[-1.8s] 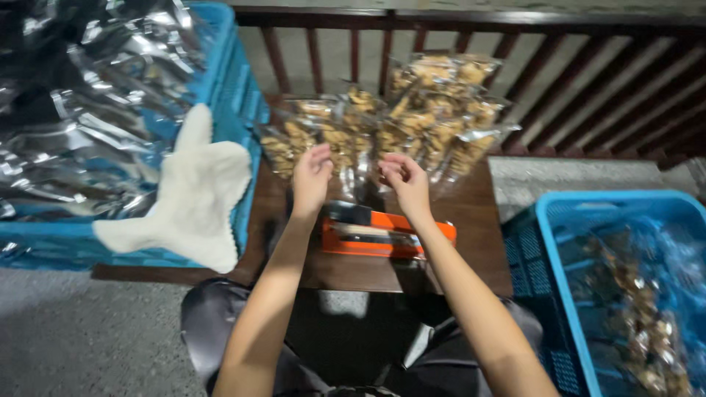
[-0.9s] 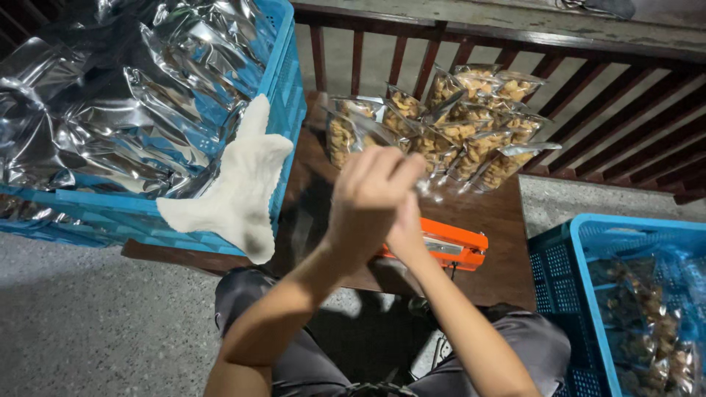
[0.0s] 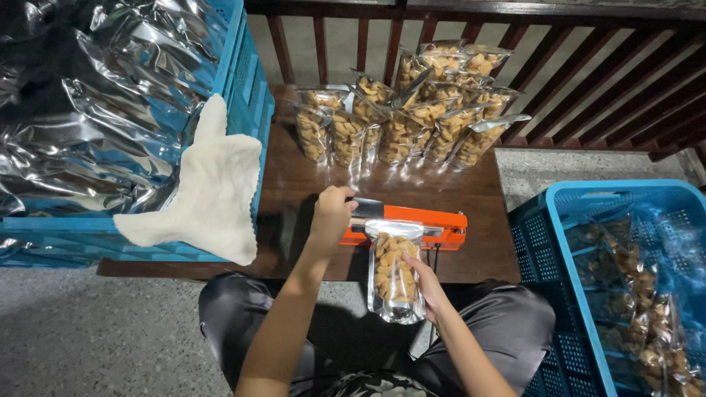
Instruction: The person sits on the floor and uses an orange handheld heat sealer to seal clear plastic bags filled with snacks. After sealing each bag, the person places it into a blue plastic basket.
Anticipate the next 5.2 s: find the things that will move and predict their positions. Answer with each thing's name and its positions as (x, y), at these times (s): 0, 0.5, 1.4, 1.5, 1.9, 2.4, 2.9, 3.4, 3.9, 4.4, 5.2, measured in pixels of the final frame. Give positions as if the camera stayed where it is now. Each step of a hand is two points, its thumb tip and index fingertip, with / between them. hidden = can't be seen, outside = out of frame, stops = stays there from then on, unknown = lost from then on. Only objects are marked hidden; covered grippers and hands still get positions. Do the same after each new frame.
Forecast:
clear bag of snacks: (396, 271) (395, 272) (394, 273) (394, 273) (393, 273) (398, 277) (429, 309) (486, 319) (649, 330) outside (677, 378)
left hand: (356, 202)/(351, 192) (352, 209)/(347, 198) (350, 208)/(347, 196) (350, 208)/(347, 196) (350, 208)/(347, 197) (352, 203)/(348, 192) (380, 246)/(383, 231) (429, 246)/(441, 230) (595, 298)/(594, 276) outside (647, 384)/(652, 373)
right hand: (405, 256)/(390, 258) (406, 255)/(392, 257) (405, 256)/(393, 257) (406, 256)/(393, 257) (406, 257)/(393, 258) (410, 261)/(392, 265) (438, 290)/(420, 280) (483, 304)/(464, 287) (618, 334)/(621, 305) outside (669, 380)/(681, 377)

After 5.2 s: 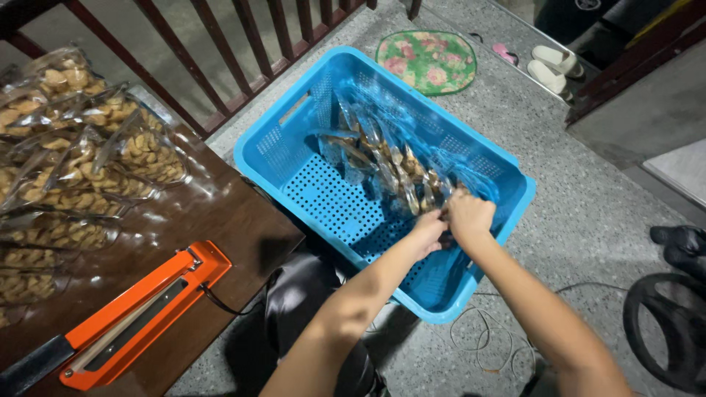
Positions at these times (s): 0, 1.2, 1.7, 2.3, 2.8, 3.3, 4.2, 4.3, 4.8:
left hand: (450, 225)/(452, 210) (391, 200)/(399, 192) (340, 173)/(347, 161) (335, 176)/(342, 165) (329, 172)/(336, 161) (329, 170)/(336, 159) (363, 138)/(360, 122) (361, 139)/(358, 128) (350, 146)/(342, 133)
right hand: (458, 210)/(463, 201) (409, 242)/(417, 228) (337, 180)/(338, 167) (340, 114)/(346, 106) (322, 201)/(322, 191) (342, 163)/(344, 144) (377, 176)/(373, 162) (378, 182)/(376, 163) (363, 152)/(366, 138)

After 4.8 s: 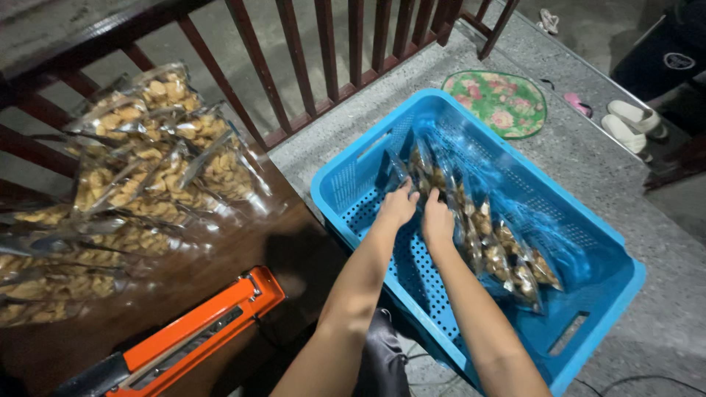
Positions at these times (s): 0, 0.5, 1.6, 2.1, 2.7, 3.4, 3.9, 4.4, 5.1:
clear bag of snacks: hidden hidden hidden hidden hidden (79, 261) (81, 293) outside outside
left hand: (416, 194)/(408, 179) (407, 200)/(412, 182) (402, 214)/(404, 191) (401, 211)/(404, 194) (276, 264)/(283, 248) (53, 315)/(50, 307) (49, 292)/(19, 271) outside outside/(34, 391)
right hand: (430, 204)/(436, 189) (383, 252)/(381, 229) (410, 244)/(419, 239) (425, 287)/(424, 271) (435, 304)/(448, 292) (104, 243)/(84, 229) (74, 268)/(35, 263) (52, 335)/(30, 268) outside

